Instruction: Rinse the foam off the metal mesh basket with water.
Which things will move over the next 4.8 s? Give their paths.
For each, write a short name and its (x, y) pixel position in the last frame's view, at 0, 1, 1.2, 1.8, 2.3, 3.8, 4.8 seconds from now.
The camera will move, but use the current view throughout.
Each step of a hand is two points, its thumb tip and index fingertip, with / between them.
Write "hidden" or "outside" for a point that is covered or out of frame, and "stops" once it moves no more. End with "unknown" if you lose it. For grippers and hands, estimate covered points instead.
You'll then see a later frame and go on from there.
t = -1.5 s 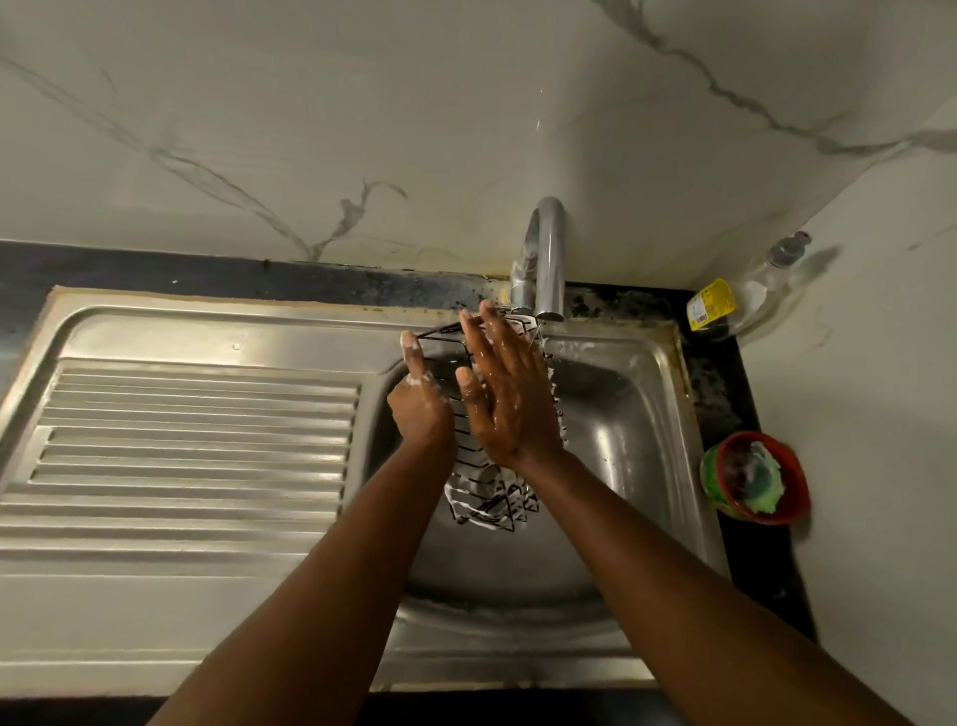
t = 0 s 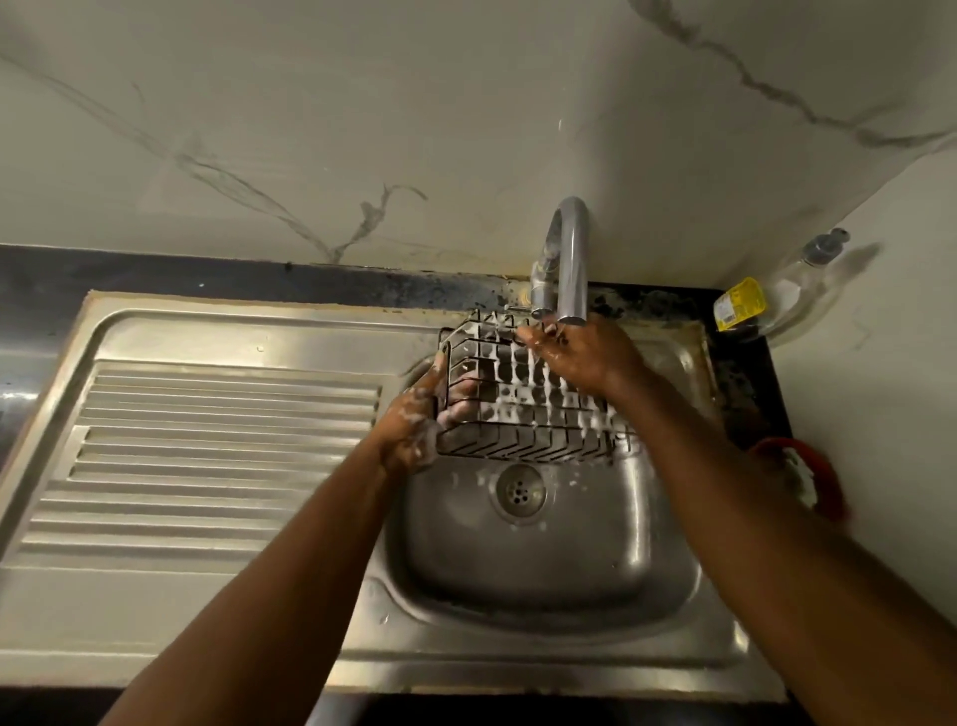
black wire mesh basket: (526, 392) (527, 392) (516, 400) (531, 413) (522, 410) (516, 420) (504, 426)
left hand: (448, 375)/(466, 386) (408, 397)/(449, 394) (409, 391)/(436, 413) (441, 394)/(460, 388) (440, 403)/(456, 381) (460, 367)/(471, 387) (473, 341)/(479, 387)
right hand: (523, 322)/(548, 336) (459, 380)/(475, 322) (579, 346)/(619, 327) (535, 358)/(588, 350) (538, 344)/(573, 336) (544, 352)/(544, 365) (508, 357)/(527, 363)

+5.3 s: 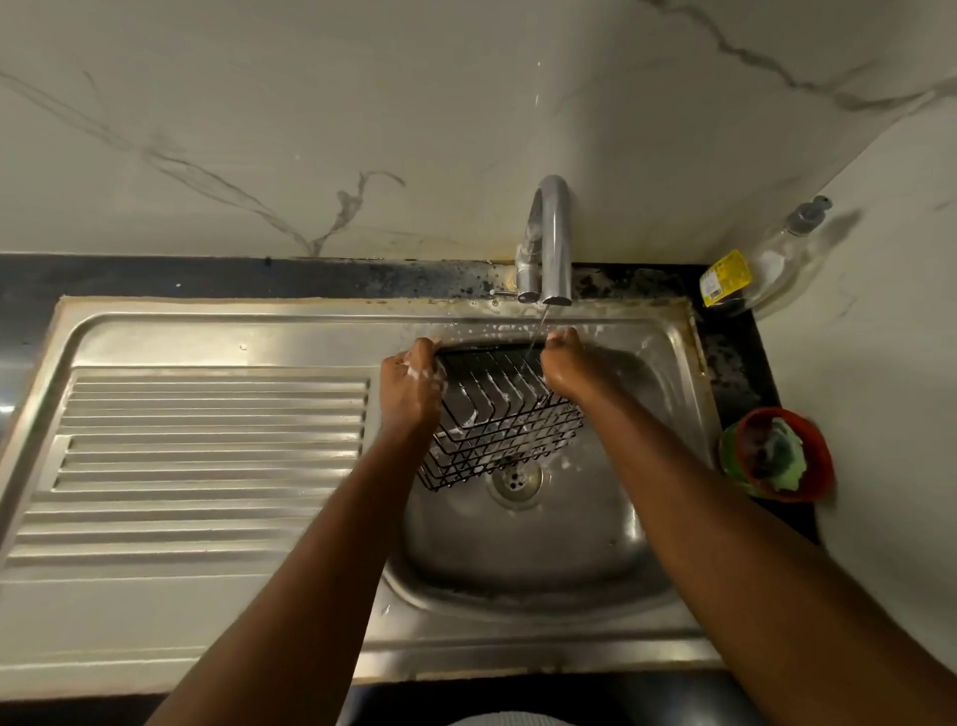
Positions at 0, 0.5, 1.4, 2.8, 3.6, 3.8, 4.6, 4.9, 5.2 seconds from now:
black wire mesh basket: (496, 413) (490, 404) (490, 401) (491, 422) (491, 407) (492, 396) (503, 390) (495, 402) (500, 407)
left hand: (427, 341)/(439, 367) (419, 340)/(434, 364) (392, 351)/(414, 363) (457, 341)/(469, 369) (421, 322)/(451, 360) (408, 328)/(444, 336) (473, 324)/(480, 355) (440, 327)/(450, 369) (444, 333)/(462, 355)
right hand: (556, 338)/(576, 327) (518, 331)/(550, 322) (549, 312)/(557, 336) (477, 317)/(486, 341) (505, 301)/(525, 300) (544, 290)/(524, 309) (491, 296)/(479, 331) (524, 342)/(515, 344) (470, 349)/(472, 345)

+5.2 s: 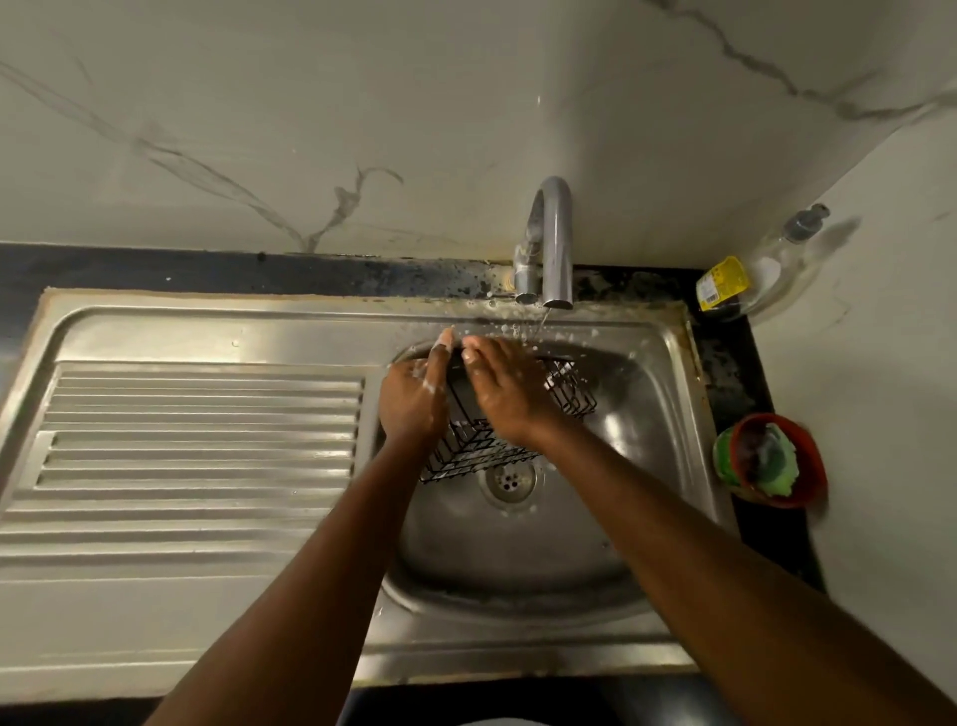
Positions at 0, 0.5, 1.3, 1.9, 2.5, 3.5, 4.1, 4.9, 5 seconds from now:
black wire mesh basket: (496, 410) (493, 406) (496, 413) (484, 421) (502, 413) (504, 411) (496, 409) (521, 394) (520, 392)
left hand: (441, 334)/(458, 357) (407, 339)/(424, 370) (500, 348)/(480, 359) (472, 345)/(468, 386) (424, 356)/(453, 374) (458, 329)/(457, 378) (442, 324)/(447, 372) (424, 356)/(463, 378) (424, 358)/(462, 377)
right hand: (467, 351)/(469, 347) (536, 324)/(535, 348) (492, 307)/(492, 344) (485, 329)/(469, 306) (514, 300)/(518, 310) (530, 328)/(531, 354) (517, 340)/(514, 333) (457, 360)/(468, 335) (452, 366)/(461, 335)

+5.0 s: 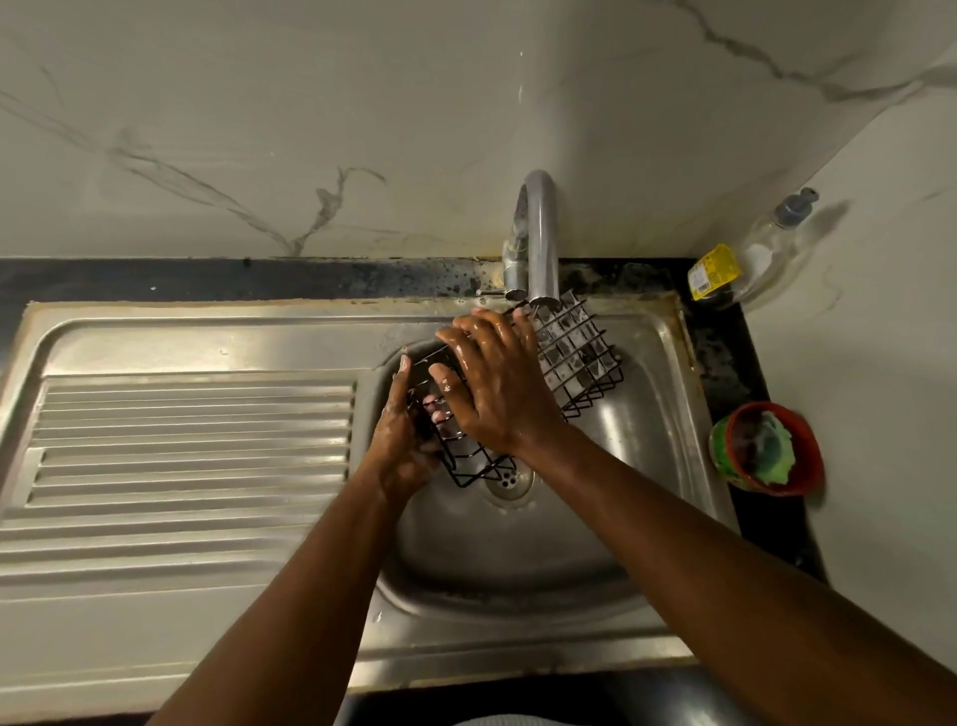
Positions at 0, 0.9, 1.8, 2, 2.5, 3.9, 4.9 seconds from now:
black wire mesh basket: (513, 389) (513, 385) (496, 392) (499, 390) (496, 393) (527, 402) (501, 416)
left hand: (414, 359)/(454, 376) (411, 374)/(448, 373) (407, 367)/(438, 382) (407, 359)/(446, 371) (405, 369)/(443, 388) (468, 367)/(454, 396) (452, 380)/(448, 415)
right hand: (442, 367)/(450, 334) (421, 413)/(420, 350) (550, 340)/(580, 299) (539, 336)/(583, 302) (546, 335)/(585, 291) (460, 395)/(462, 348) (533, 483)/(524, 383)

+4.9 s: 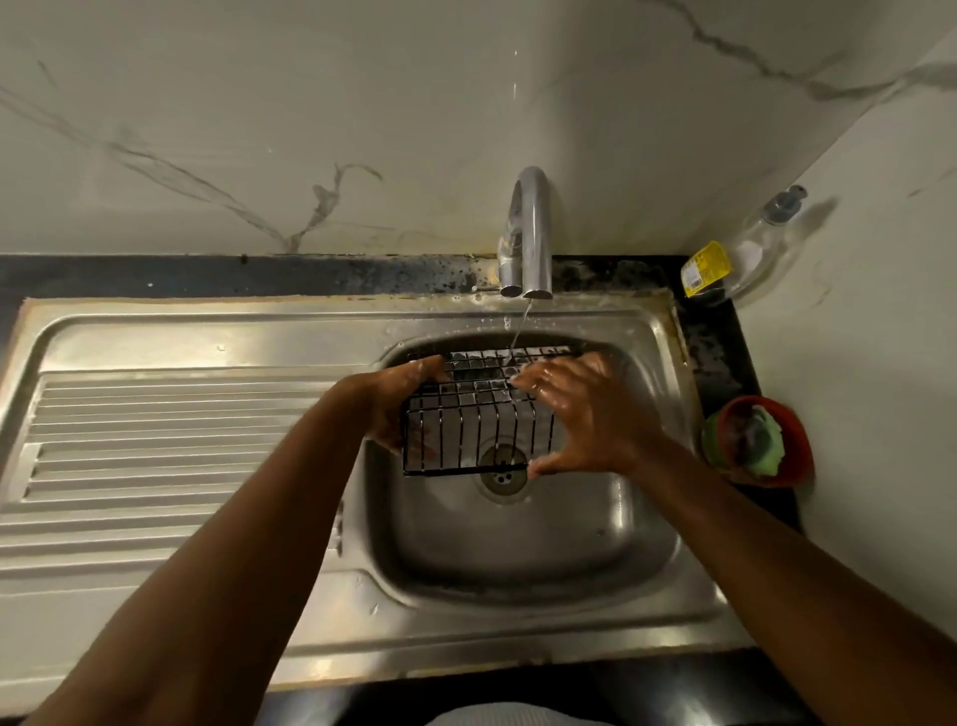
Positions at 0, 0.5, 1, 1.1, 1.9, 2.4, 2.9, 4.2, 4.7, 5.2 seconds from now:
black wire mesh basket: (496, 410) (489, 376) (515, 398) (510, 403) (524, 399) (498, 395) (499, 396) (530, 347) (543, 399) (530, 378)
left hand: (448, 375)/(444, 410) (441, 337)/(444, 378) (451, 352)/(458, 364) (446, 350)/(451, 362) (473, 320)/(488, 351) (445, 315)/(476, 346) (491, 314)/(489, 327) (449, 369)/(480, 381) (453, 337)/(483, 352) (435, 320)/(475, 352)
right hand: (528, 476)/(519, 378) (531, 399)/(522, 319) (554, 376)/(538, 387) (542, 375)/(548, 365) (455, 425)/(455, 359) (470, 443)/(469, 400) (540, 387)/(538, 382) (572, 375)/(648, 333) (487, 397)/(562, 355) (479, 415)/(454, 375)

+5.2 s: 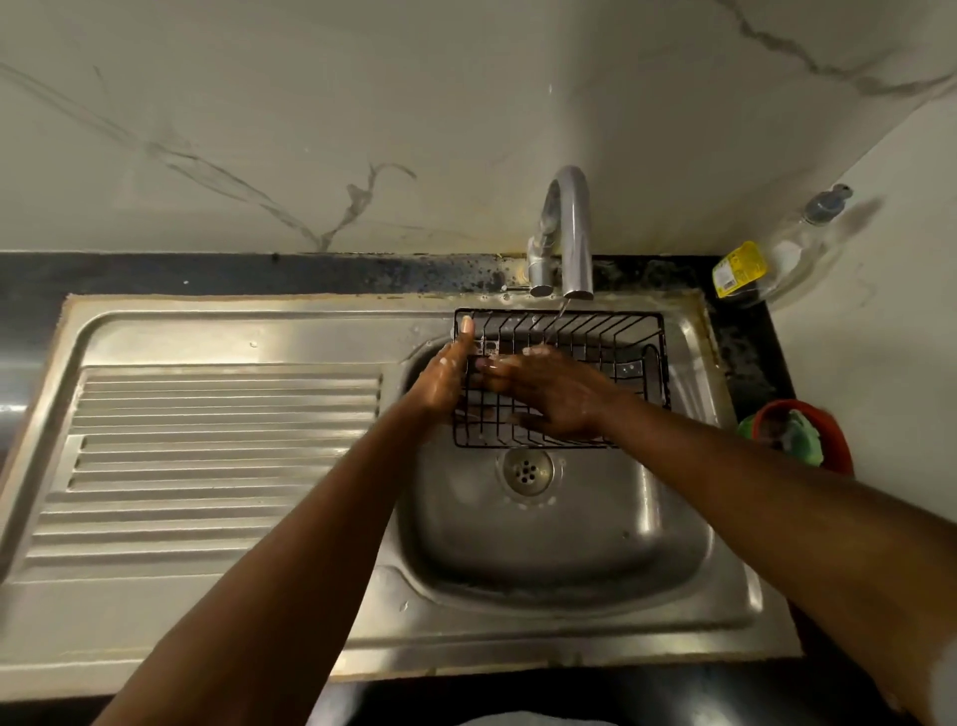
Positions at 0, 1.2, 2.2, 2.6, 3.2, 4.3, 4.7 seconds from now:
black wire mesh basket: (561, 379) (573, 394) (544, 381) (576, 385) (585, 381) (577, 382) (560, 388)
left hand: (467, 319)/(504, 351) (487, 323)/(508, 356) (458, 326)/(481, 344) (483, 329)/(512, 353) (488, 319)/(513, 347) (489, 322)/(508, 351) (474, 330)/(481, 343)
right hand: (507, 414)/(482, 374) (506, 411)/(502, 353) (566, 379)/(562, 348) (524, 399)/(491, 363) (486, 374)/(477, 378) (491, 396)/(487, 409) (585, 360)/(574, 346)

